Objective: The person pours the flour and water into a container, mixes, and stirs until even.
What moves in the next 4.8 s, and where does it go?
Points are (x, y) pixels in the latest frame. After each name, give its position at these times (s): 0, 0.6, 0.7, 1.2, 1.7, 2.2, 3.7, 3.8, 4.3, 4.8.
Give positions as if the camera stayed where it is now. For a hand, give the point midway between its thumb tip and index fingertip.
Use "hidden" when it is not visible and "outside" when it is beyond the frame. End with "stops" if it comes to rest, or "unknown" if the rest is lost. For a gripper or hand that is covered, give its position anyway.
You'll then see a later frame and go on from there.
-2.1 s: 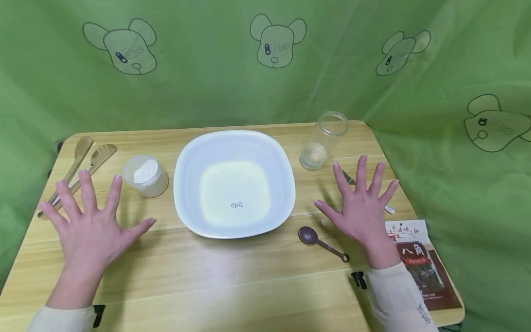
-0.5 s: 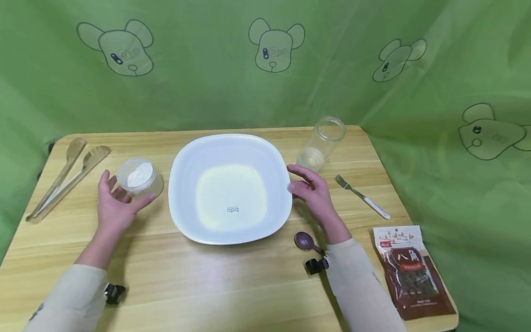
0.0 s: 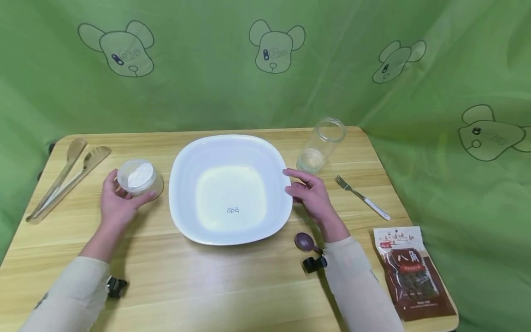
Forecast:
small plastic jar of flour: (140, 179) (140, 180) (140, 181) (140, 180) (134, 182) (134, 170) (193, 170) (195, 170) (199, 171) (205, 175)
left hand: (150, 180) (157, 179) (156, 179) (155, 179) (151, 179) (154, 169) (206, 171) (208, 171) (210, 170) (214, 174)

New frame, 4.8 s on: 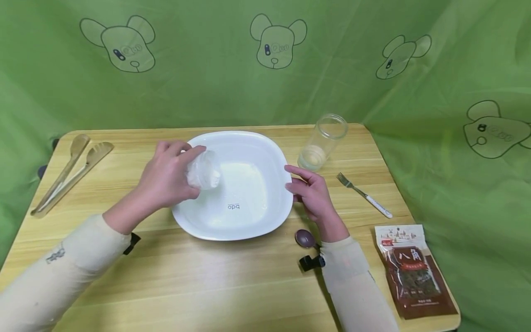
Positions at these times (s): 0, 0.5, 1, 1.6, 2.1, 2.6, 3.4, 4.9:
small plastic jar of flour: (204, 170) (206, 170) (209, 171) (209, 173) (212, 172) (215, 170) (218, 169) (209, 167)
left hand: (215, 170) (217, 169) (220, 171) (221, 172) (223, 171) stops

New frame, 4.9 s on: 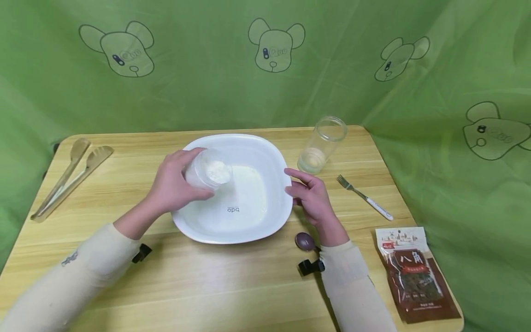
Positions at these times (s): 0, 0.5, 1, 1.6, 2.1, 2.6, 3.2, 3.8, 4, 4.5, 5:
small plastic jar of flour: (208, 170) (186, 162) (157, 157) (131, 154) (134, 163) (139, 168) (140, 172) stops
left hand: (224, 172) (202, 165) (175, 160) (149, 154) (150, 162) (153, 168) (156, 172) (151, 170) (145, 169) (172, 188) (194, 195)

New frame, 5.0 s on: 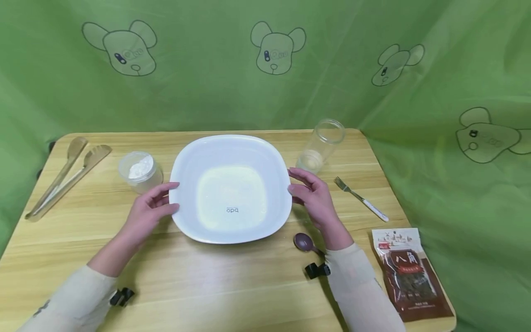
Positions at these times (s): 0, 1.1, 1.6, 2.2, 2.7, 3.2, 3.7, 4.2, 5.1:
tall clear glass jar: (320, 148) (320, 148) (321, 147) (321, 147) (324, 146) (322, 141) (312, 146) (307, 148) (299, 150)
right hand: (302, 178) (349, 151) (338, 143) (334, 143) (336, 141) (334, 136) (322, 145) (314, 148) (306, 153)

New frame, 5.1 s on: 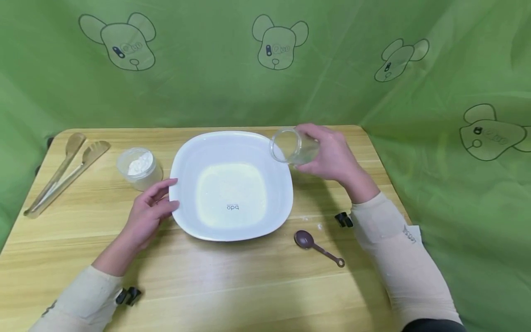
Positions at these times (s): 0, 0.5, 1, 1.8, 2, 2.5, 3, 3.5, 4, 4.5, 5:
tall clear glass jar: (300, 147) (296, 148) (295, 149) (297, 150) (299, 151) (298, 151) (297, 152) (297, 152) (296, 152) (295, 153) (291, 153)

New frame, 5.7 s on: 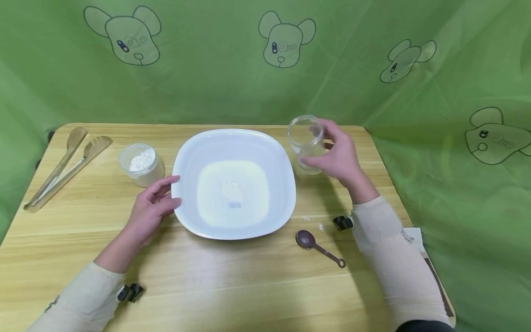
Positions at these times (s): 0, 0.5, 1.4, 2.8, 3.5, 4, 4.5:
right hand: (318, 142) (331, 136) (333, 140) (341, 201) (341, 241) (343, 256) (345, 259)

